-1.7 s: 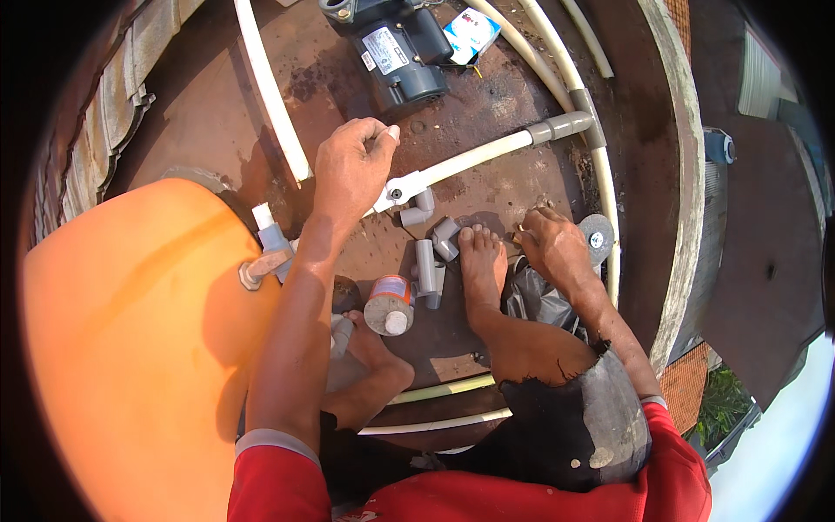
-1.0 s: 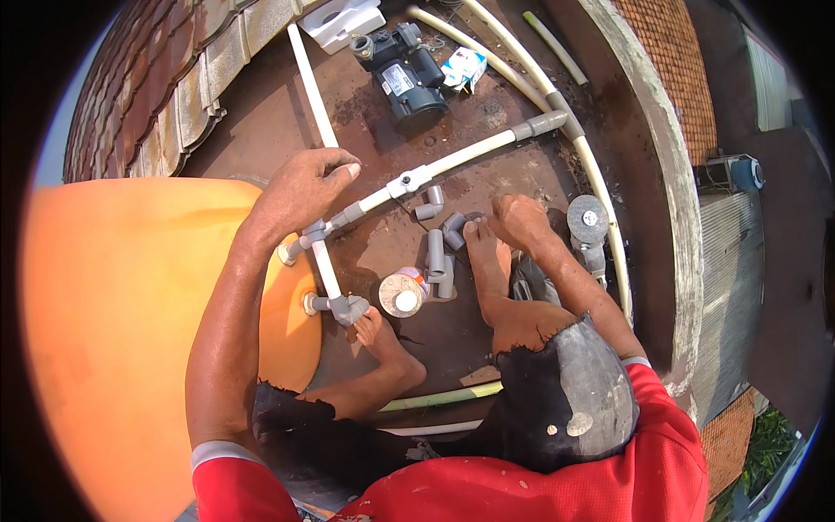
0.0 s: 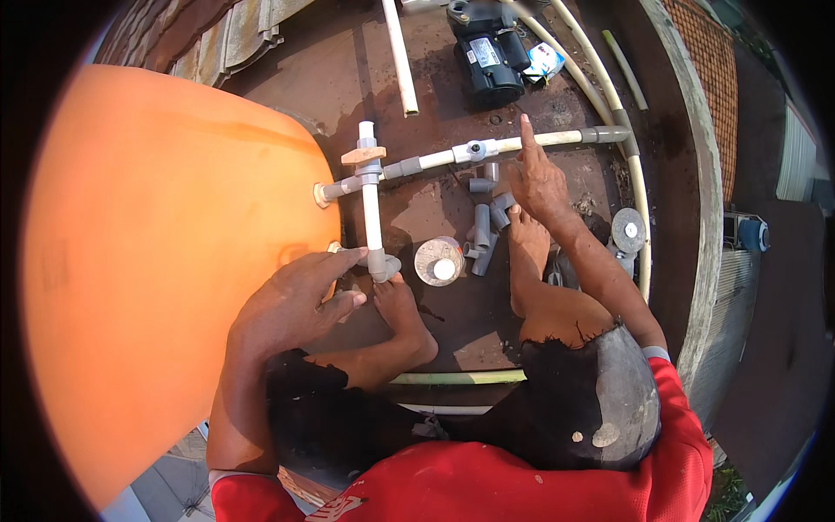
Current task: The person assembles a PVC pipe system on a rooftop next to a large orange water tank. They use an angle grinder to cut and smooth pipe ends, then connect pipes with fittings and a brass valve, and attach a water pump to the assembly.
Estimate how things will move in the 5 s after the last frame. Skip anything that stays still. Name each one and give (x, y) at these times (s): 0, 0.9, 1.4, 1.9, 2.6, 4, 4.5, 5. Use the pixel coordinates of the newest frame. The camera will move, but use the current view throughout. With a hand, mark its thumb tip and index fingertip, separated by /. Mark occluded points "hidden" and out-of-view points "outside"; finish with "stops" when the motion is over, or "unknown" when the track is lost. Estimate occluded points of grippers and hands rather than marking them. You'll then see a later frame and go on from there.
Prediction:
black plastic bag: (564, 268) (564, 268) (564, 268) (564, 268) (564, 268) (589, 329) (584, 346) (592, 333)
left hand: (355, 300)/(360, 254) (367, 160)/(369, 183) (376, 134)/(367, 148) (371, 128)/(366, 124) (402, 120)/(389, 116) (465, 342)/(459, 330) (526, 347)/(515, 339) (525, 321)/(526, 322)
right hand: (515, 174)/(525, 121) (570, 294)/(585, 269) (590, 338)/(614, 312) (601, 336)/(621, 311) (604, 332)/(620, 309) (580, 337)/(581, 338) (604, 339)/(605, 333) (601, 327)/(603, 318)

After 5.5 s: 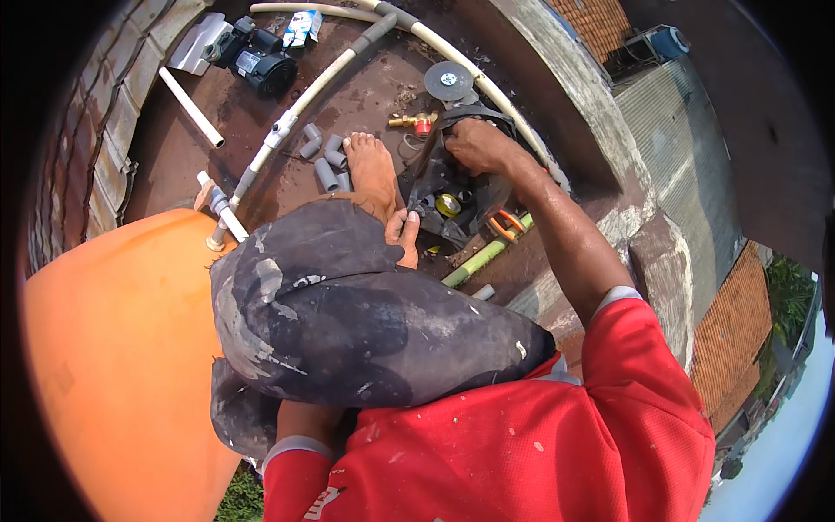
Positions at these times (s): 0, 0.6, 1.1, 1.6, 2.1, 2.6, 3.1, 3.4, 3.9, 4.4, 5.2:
brass valve with red cap: (416, 124) (416, 124) (416, 124) (416, 124) (416, 124) (416, 124) (409, 111) (416, 117) (301, 87) (230, 137) (226, 260)
black plastic bag: (453, 185) (463, 194) (450, 210) (450, 210) (450, 210) (456, 217) (466, 203) stops
grey male-threaded PVC adapter: hidden (469, 234) (466, 217) (313, 120) (298, 170) (278, 181) (272, 178) (258, 173) (171, 233) (154, 275) (160, 317)
grey PVC socket coupling: hidden hidden (517, 217) (415, 113) (431, 161) hidden hidden hidden hidden hidden hidden
left hand: (413, 213)/(422, 214) (420, 234)/(426, 237) (361, 266)/(364, 268) (331, 144)/(334, 99) (316, 192)/(305, 174) (308, 182)/(295, 181) (307, 177)/(297, 172) (297, 174)/(279, 158) (245, 210)/(205, 172) (207, 226)/(180, 184) (198, 293)/(147, 216)
right hand: (455, 142)/(460, 148) (492, 230)/(486, 221) (518, 215)/(527, 209) (430, 102)/(432, 130) (446, 190)/(448, 158) (434, 171)/(443, 168) (403, 126)/(409, 118) (408, 100)/(416, 100) (325, 35)/(291, 48) (244, 69)/(218, 74) (214, 263)/(187, 215)

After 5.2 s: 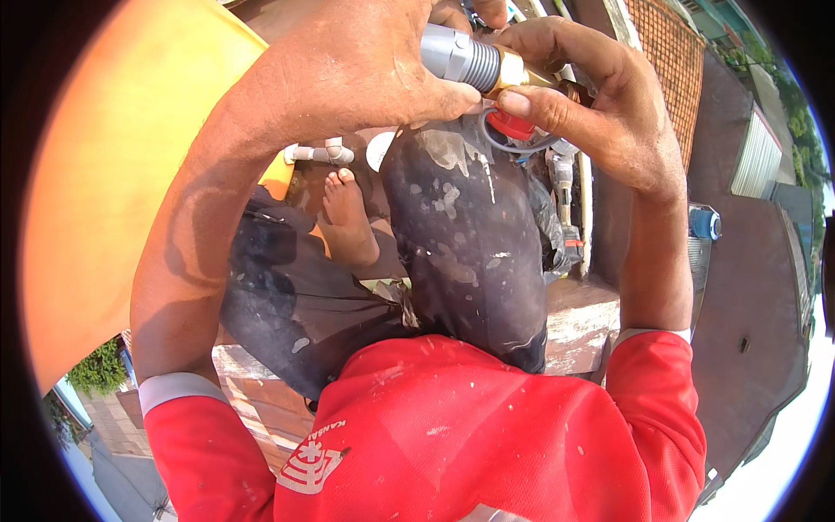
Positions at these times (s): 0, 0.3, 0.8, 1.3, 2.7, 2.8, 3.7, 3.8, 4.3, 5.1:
brass valve with red cap: (514, 102) (511, 108) (574, 52) (511, 18) (388, 62) (391, 65) (392, 102) (392, 92) (348, 79) (376, 74)
black plastic bag: (551, 245) (551, 245) (551, 245) (551, 245) (551, 245) (551, 245) (497, 221) (499, 226) (500, 186) (500, 186)
grey male-threaded PVC adapter: (457, 57) (462, 51) (599, 20) outside (522, 147) (519, 150) (521, 160) (521, 160) (521, 160) hidden
left hand: (479, 90)/(506, 12) (471, 90)/(516, 15) (630, 27)/outside (518, 3)/outside (367, 62)/(366, 65) (370, 63)/(368, 65) (385, 108)/(388, 100) (384, 100)/(385, 91) (350, 123)/(345, 104) (393, 113)/(382, 102)
right hand: (504, 93)/(497, 45) (506, 89)/(499, 34) (602, 32)/(571, 18) (528, 20)/outside (522, 150)/(535, 148) (518, 151)/(531, 149) (496, 265)/(503, 268) (510, 266)/(516, 271) (516, 100)/(514, 96) (455, 45)/(458, 48)

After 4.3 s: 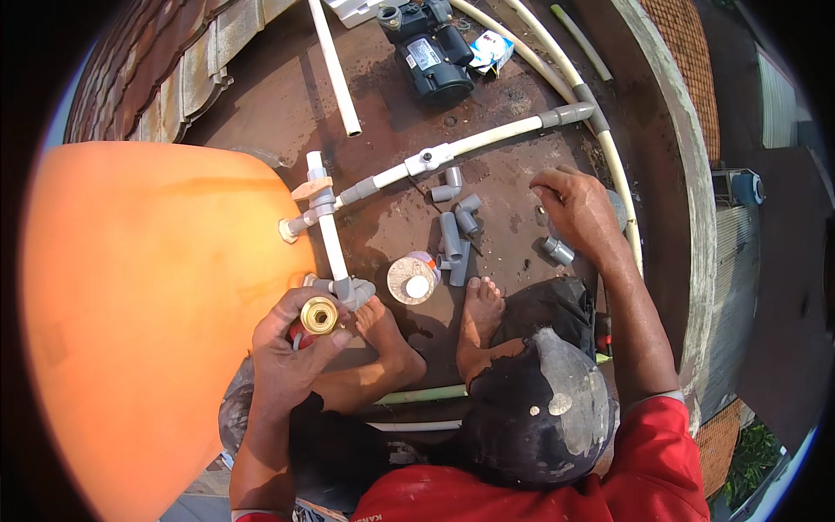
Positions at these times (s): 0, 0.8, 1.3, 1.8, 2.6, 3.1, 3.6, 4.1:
brass valve with red cap: (314, 320) (365, 273) (462, 262) (471, 276) (454, 263) (459, 270) (465, 280) (467, 289)
grey male-threaded PVC adapter: (558, 251) hidden hidden (558, 248) (512, 262) (514, 247) (510, 266) (506, 278)
small black rubber washer: (450, 121) (449, 120) (474, 258) (480, 274) (463, 260) (472, 265) hidden hidden
left hand: (345, 332)/(332, 304) (394, 280)/(379, 259) (476, 277)/(476, 245) (491, 293)/(488, 263) (473, 278)/(467, 255) (480, 288)/(475, 255) (483, 294)/(479, 259) (474, 298)/(476, 271)
right hand: (544, 193)/(540, 184) (455, 113)/(460, 112) (492, 274)/(492, 264) (559, 250)/(565, 241) (514, 272)/(519, 244) (509, 271)/(512, 226) (496, 282)/(513, 266) (503, 291)/(511, 268)

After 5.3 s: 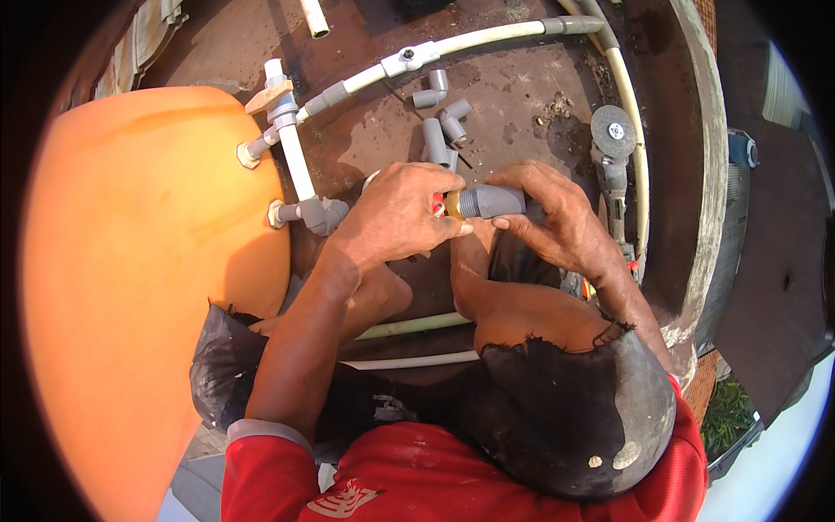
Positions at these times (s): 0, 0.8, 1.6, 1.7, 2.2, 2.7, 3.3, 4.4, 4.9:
brass valve with red cap: (445, 204) (453, 205) (454, 206) (455, 205) (456, 207) (446, 136) (481, 126) (425, 125) (456, 171)
grey male-threaded PVC adapter: (492, 201) (491, 201) (496, 206) (500, 202) (497, 208) (510, 173) (505, 161) (479, 155) (534, 137)
left hand: (461, 228)/(456, 190) (459, 218)/(460, 187) (461, 219)/(466, 189) (462, 219)/(467, 189) (455, 214)/(469, 188) (456, 144)/(447, 79) (464, 58)/(476, 91) (412, 92)/(426, 100) (406, 144)/(440, 137)
right hand: (500, 220)/(494, 181) (500, 192)/(505, 207) (495, 195)/(502, 203) (499, 186)/(503, 195) (498, 193)/(511, 187) (504, 179)/(495, 179) (483, 166)/(502, 154) (470, 188)/(479, 157) (533, 145)/(523, 116)

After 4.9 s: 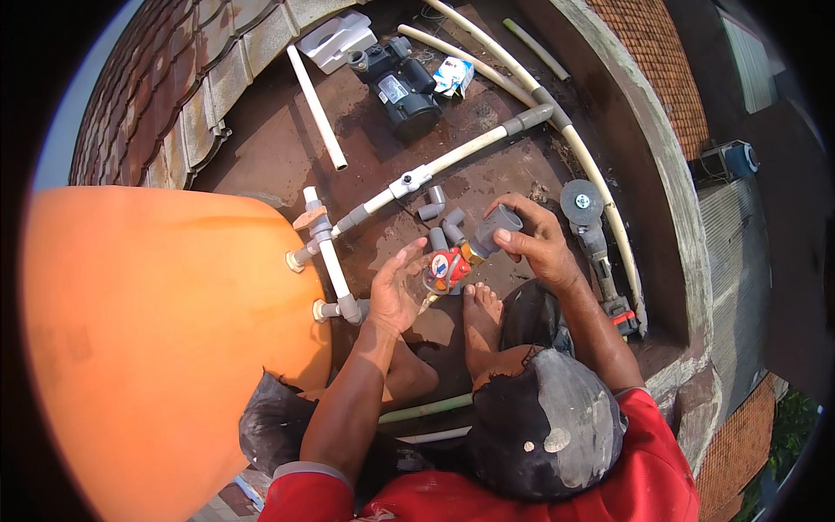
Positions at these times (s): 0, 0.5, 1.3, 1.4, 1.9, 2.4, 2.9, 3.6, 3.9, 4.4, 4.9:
brass valve with red cap: (446, 268) (437, 320) (415, 315) (417, 310) (414, 307) (377, 385) (385, 360) (418, 327) (409, 334) (425, 331) (410, 319)
grey male-threaded PVC adapter: (494, 231) (447, 252) (386, 256) (381, 255) (387, 243) (400, 339) (392, 320) (418, 283) (416, 281) (412, 277) (409, 273)
left hand: (409, 253)/(436, 244) (458, 267)/(464, 268) (360, 256)/(408, 254) (354, 256)/(401, 253) (376, 246)/(419, 249) (410, 378)/(439, 367) (420, 350)/(427, 338) (430, 312)/(422, 293) (432, 319)/(425, 318) (435, 317)/(429, 303) (425, 294)/(430, 285)
right hand: (492, 237)/(486, 217) (463, 216)/(461, 230) (543, 289)/(545, 283) (565, 281)/(567, 275) (700, 343)/(714, 287) (405, 308)/(400, 304) (399, 303)/(394, 300) (430, 282)/(427, 274) (413, 283)/(411, 277) (426, 287)/(425, 277) (429, 264)/(422, 256)

